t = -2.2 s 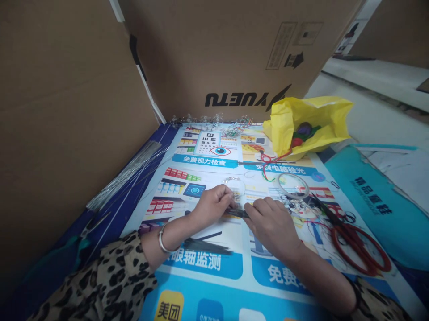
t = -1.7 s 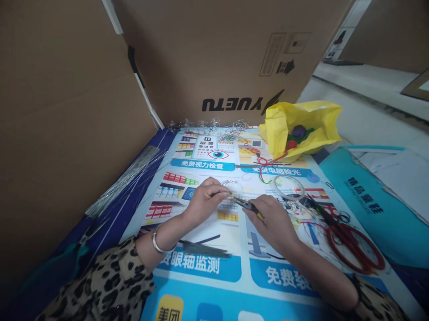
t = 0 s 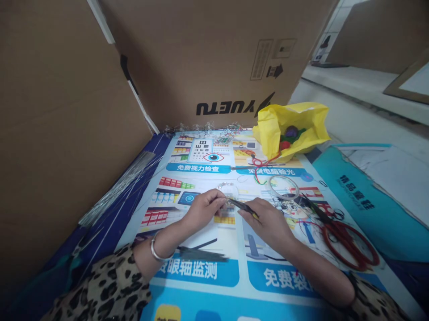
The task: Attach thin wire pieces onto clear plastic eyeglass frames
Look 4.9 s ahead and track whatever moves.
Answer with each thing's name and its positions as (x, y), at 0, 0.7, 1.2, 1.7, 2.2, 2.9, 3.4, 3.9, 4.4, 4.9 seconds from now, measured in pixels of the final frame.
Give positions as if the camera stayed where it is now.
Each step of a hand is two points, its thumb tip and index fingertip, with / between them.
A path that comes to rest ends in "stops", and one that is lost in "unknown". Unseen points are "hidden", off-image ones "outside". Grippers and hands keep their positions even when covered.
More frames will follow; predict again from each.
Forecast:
needle-nose pliers with yellow and black handles: (245, 208) (244, 209) (254, 197) (254, 198) (252, 200) stops
thin wire ring frame with beads: (228, 193) (227, 193) (227, 190) (232, 188) (226, 199) (227, 210) (229, 211) (230, 210) (234, 212) (232, 216)
left hand: (225, 199)/(226, 205) (231, 205)/(231, 213) (216, 182)/(218, 182) (229, 187)/(230, 189) (219, 191)/(223, 194) (228, 196)/(222, 204) (226, 194)/(226, 204) (226, 196)/(224, 203) (232, 200)/(236, 208) (232, 202)/(234, 210)
right hand: (241, 211)/(245, 211) (240, 212)/(245, 216) (250, 200)/(256, 210) (250, 200)/(256, 210) (248, 202)/(252, 208) (246, 205)/(248, 208) stops

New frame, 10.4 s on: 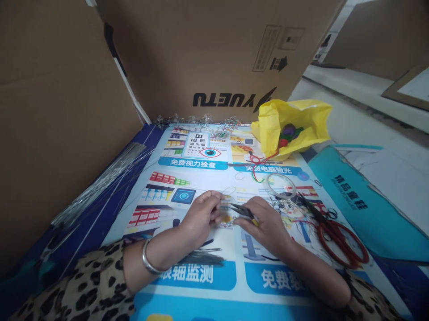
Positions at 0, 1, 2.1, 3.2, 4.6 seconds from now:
needle-nose pliers with yellow and black handles: (244, 211) (255, 201) (254, 198) stops
thin wire ring frame with beads: (227, 212) (234, 225) (235, 231) (233, 235) (230, 233)
left hand: (224, 195)/(221, 201) (230, 209)/(228, 214) (241, 225)/(241, 220) (241, 224)/(242, 227) (243, 218)/(238, 226)
right hand: (235, 219)/(242, 215) (247, 208)/(250, 214) (243, 209)/(247, 214) (242, 209)/(246, 214) (242, 205)/(244, 211)

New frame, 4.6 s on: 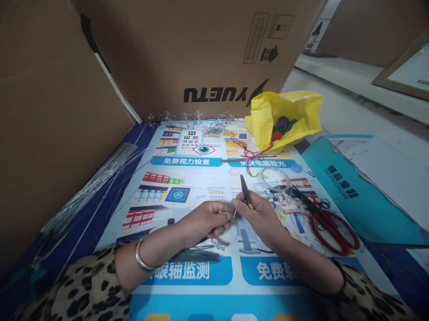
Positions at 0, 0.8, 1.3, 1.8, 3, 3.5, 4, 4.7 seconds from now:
needle-nose pliers with yellow and black handles: (246, 193) (239, 208) (237, 207) (236, 207) (238, 208) (235, 211) (233, 212) (228, 197)
thin wire ring frame with beads: (224, 229) (210, 215) (210, 214) (214, 208) (211, 215) (210, 222) (209, 221) (208, 205)
left hand: (236, 214)/(232, 222) (221, 203)/(219, 209) (220, 203)/(220, 208) (218, 202)/(221, 209) (221, 202)/(221, 208) (222, 206)/(221, 210) (222, 206)/(220, 212) (213, 186)/(213, 194)
right hand: (236, 201)/(238, 206) (238, 211)/(239, 208) (239, 209)/(242, 209) (239, 209)/(242, 210) (235, 211)/(241, 215) (240, 211)/(243, 213) (246, 209)/(247, 214) (224, 199)/(233, 207)

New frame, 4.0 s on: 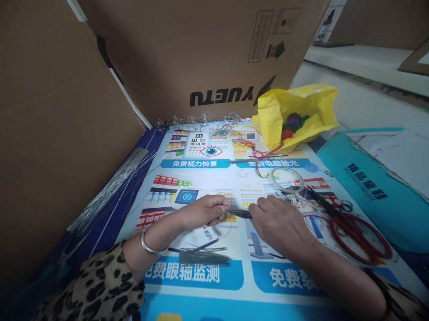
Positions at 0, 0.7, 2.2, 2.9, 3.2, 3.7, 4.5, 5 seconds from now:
needle-nose pliers with yellow and black handles: (243, 214) (237, 199) (239, 203) (239, 206) (239, 203) (235, 225) (231, 239) (246, 205)
thin wire ring frame with beads: (218, 224) (216, 207) (216, 215) (215, 217) (216, 215) (214, 196) (218, 204) (220, 205)
left hand: (231, 208)/(228, 214) (221, 188)/(221, 196) (223, 201)/(221, 203) (224, 204)/(222, 206) (224, 202)/(221, 204) (212, 183)/(212, 186) (219, 191)/(220, 195) (211, 193)/(220, 185)
right hand: (257, 211)/(257, 217) (233, 201)/(243, 210) (241, 206)/(244, 206) (242, 209)/(246, 209) (239, 206)/(244, 207) (230, 233)/(234, 228) (230, 242)/(231, 246) (242, 218)/(248, 224)

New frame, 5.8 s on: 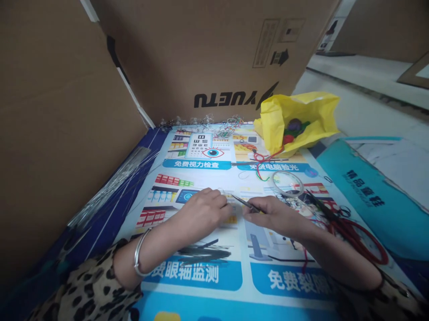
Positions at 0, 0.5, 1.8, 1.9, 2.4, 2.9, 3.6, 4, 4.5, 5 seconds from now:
needle-nose pliers with yellow and black handles: (247, 204) (244, 203) (241, 189) (241, 189) (242, 189) (241, 189) (237, 198) (234, 201) (235, 200) (235, 198)
thin wire ring frame with beads: (227, 205) (232, 207) (221, 208) (221, 209) (221, 209) (221, 208) (212, 209) (212, 208) (212, 210) (215, 212)
left hand: (225, 214)/(225, 215) (229, 214)/(229, 213) (225, 192)/(223, 192) (225, 192)/(223, 192) (225, 192)/(223, 193) (225, 190)/(222, 192) (210, 187)/(206, 189) (214, 181)/(211, 188) (210, 178)/(210, 185) (212, 183)/(208, 188)
right hand: (248, 216)/(250, 221) (246, 217)/(244, 219) (230, 200)/(231, 199) (230, 200)/(232, 199) (229, 200)/(231, 199) (231, 197)/(231, 197) (245, 196)/(239, 193) (241, 199)/(236, 197) (242, 198)/(238, 195) (245, 196)/(240, 190)

